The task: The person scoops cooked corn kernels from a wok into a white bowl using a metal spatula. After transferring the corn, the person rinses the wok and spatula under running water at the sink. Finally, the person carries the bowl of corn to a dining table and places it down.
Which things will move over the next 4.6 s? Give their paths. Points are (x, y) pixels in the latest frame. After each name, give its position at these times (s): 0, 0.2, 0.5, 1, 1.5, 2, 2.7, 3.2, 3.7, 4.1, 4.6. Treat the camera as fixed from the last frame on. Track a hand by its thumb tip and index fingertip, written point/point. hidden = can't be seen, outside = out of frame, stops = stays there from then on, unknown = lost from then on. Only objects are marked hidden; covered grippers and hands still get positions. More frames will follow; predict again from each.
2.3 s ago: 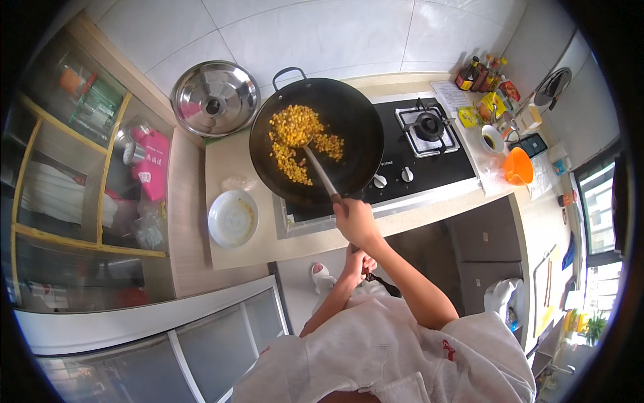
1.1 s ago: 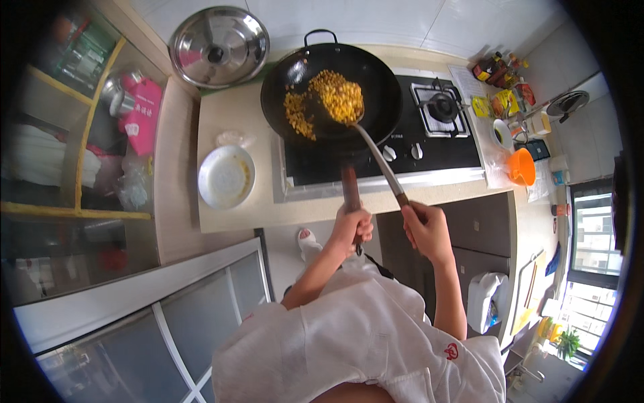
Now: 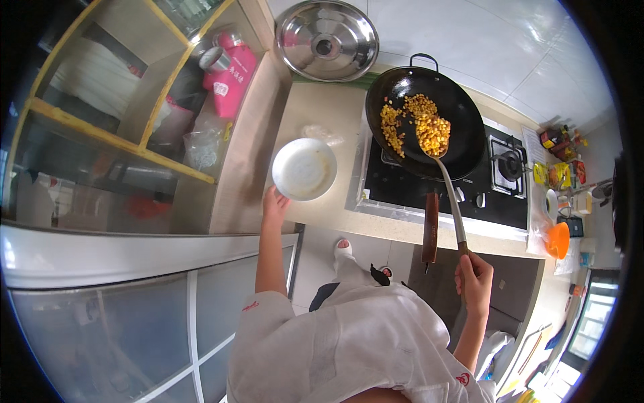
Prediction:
metal spatula: (450, 189) (450, 189) (450, 188) (446, 180) (358, 191) (354, 183) (363, 160) (361, 161) (366, 162) (372, 160) (435, 147)
white bowl: (304, 169) (306, 165) (307, 164) (315, 165) (310, 162) (308, 139) (301, 122) (293, 124) (285, 131) (284, 134) (303, 135)
left hand: (274, 182)/(278, 185) (282, 177)/(287, 179) (282, 170)/(291, 174) (289, 172)/(302, 173) (283, 168)/(297, 164) (279, 153)/(294, 144) (273, 140)/(291, 129) (268, 142)/(287, 130) (265, 147)/(283, 134) (265, 149)/(282, 137) (278, 153)/(295, 142)
right hand: (464, 255)/(458, 263) (462, 254)/(456, 261) (462, 254)/(457, 265) (462, 254)/(456, 256) (392, 256)/(392, 252) (385, 246)/(389, 231) (402, 234)/(406, 217) (410, 229)/(410, 214) (411, 230)/(414, 214) (414, 230)/(420, 213) (478, 230)/(473, 225)

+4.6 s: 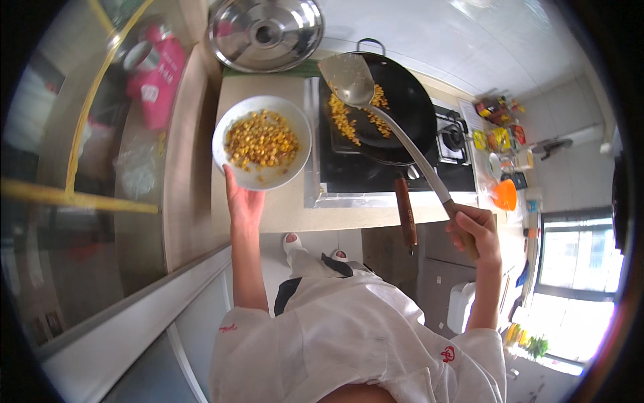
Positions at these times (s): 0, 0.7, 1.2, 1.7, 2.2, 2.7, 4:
metal spatula: (404, 140) (441, 138) (420, 133) (400, 124) (418, 133) (438, 121) (456, 133)
white bowl: (262, 142) (259, 161) (253, 150) (258, 139) (266, 122) (327, 91) (263, 122)
left hand: (225, 166)/(239, 150) (222, 186)/(235, 171) (218, 179)/(230, 163) (222, 169)/(233, 150) (226, 151)/(239, 135) (291, 98)/(300, 92) (228, 153)/(240, 136)
right hand: (459, 213)/(449, 208) (476, 145)/(480, 157) (445, 160)/(439, 169) (411, 154)/(404, 161) (436, 180)/(429, 172) (472, 196)/(467, 179) (485, 152)/(479, 155)

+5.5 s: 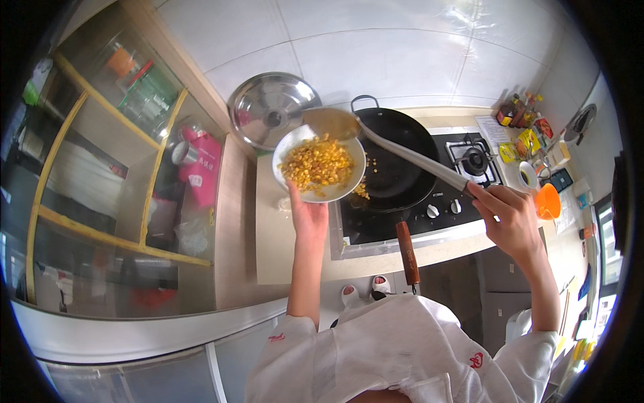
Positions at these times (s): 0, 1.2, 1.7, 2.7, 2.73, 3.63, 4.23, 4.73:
metal spatula: (408, 154) (441, 144) (402, 111) (370, 109) (371, 109) (412, 125) (414, 152) (411, 137)
white bowl: (319, 163) (281, 232) (308, 273) (321, 307) (321, 306) (311, 304) (301, 296) (293, 290)
left hand: (289, 182)/(300, 169) (254, 255)/(264, 242) (299, 307)/(294, 289) (326, 341)/(311, 324) (326, 339)/(312, 323) (317, 338)/(303, 323) unknown
right hand: (480, 202)/(473, 186) (479, 153)/(474, 148) (435, 100)/(431, 102) (387, 80)/(381, 82) (389, 80)/(382, 81) (439, 92)/(437, 96) (456, 123)/(452, 129) (448, 107)/(444, 109)

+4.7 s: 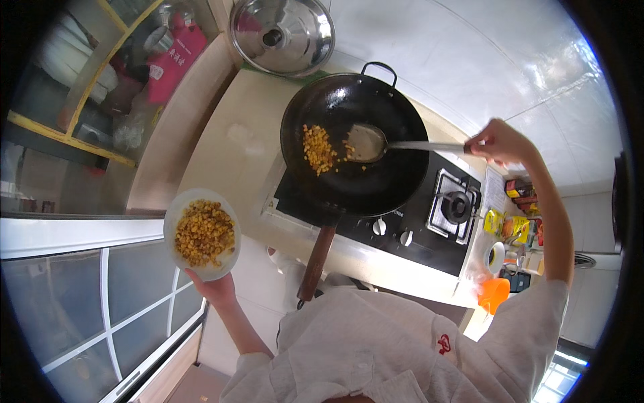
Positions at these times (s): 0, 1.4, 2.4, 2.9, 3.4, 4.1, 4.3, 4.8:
metal spatula: (413, 145) (364, 175) (360, 170) (389, 182) (369, 168) (350, 156) (342, 157) (354, 154)
white bowl: (202, 234) (181, 224) (183, 195) (217, 155) (265, 126) (267, 122) (265, 124) (256, 133)
left hand: (185, 270)/(188, 248) (166, 256)/(170, 241) (164, 233)/(171, 211) (181, 191)/(193, 171) (220, 150)/(241, 133) (220, 149)/(242, 128) (218, 153)/(241, 130) (211, 162)/(233, 139)
right hand: (476, 146)/(470, 145) (408, 212)/(404, 215) (383, 213)/(379, 208) (420, 251)/(419, 235) (431, 252)/(432, 230) (428, 243)/(416, 228) (421, 238)/(417, 228) (418, 244)/(424, 228)

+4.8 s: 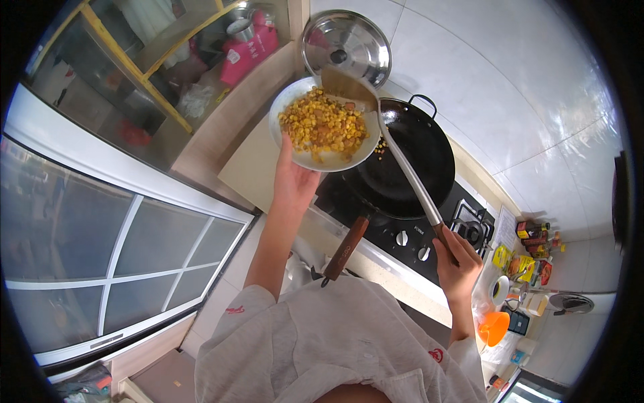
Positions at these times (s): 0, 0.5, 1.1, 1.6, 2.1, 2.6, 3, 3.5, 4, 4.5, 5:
metal spatula: (399, 158) (392, 165) (435, 155) (425, 198) (402, 180) (403, 169) (417, 175) (397, 163) (397, 169) (447, 186) (419, 182)
white bowl: (325, 124) (324, 125) (312, 132) (300, 141) (290, 149) (288, 147) (289, 146) (310, 135) (303, 132) (279, 139) (259, 152)
left hand: (283, 135)/(301, 126) (283, 139)/(302, 129) (271, 149)/(287, 139) unknown
right hand: (440, 242)/(447, 227) (443, 237)/(447, 228) (464, 231)/(463, 223) (460, 233)/(455, 236) (424, 221)/(420, 220) (417, 209)/(415, 206) (434, 229)/(433, 221) (449, 246)/(451, 229) (451, 252)/(454, 240) (481, 241)/(477, 235) (444, 215)/(439, 218)

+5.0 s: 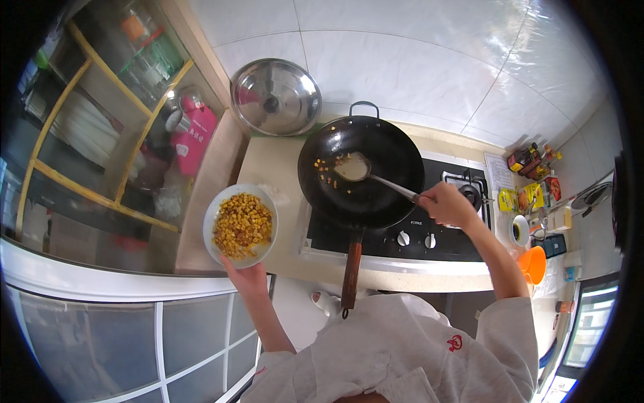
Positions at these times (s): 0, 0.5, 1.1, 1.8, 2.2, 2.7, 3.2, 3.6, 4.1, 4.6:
metal spatula: (388, 184) (371, 169) (409, 212) (375, 183) (403, 174) (404, 181) (411, 191) (385, 169) (372, 168) (391, 173)
white bowl: (240, 226) (247, 220) (239, 229) (226, 239) (226, 243) (219, 252) (216, 257) (213, 261) (219, 257) (219, 259)
left hand: (223, 256)/(228, 240) (226, 253)/(233, 237) (218, 262)/(225, 245) (212, 273)/(214, 253) (211, 277)/(213, 258) (206, 283)/(209, 267) (205, 287)/(207, 272) (204, 290)/(206, 275) (209, 285)/(213, 270) (211, 289)/(214, 272)
right hand: (425, 202)/(422, 205) (406, 199)/(402, 199) (459, 227)/(452, 225) (415, 199)/(409, 199) (448, 197)/(441, 197) (451, 198)/(445, 198) (459, 204)/(454, 202) (433, 182)/(427, 179) (425, 185)/(418, 181) (451, 189)/(444, 184)

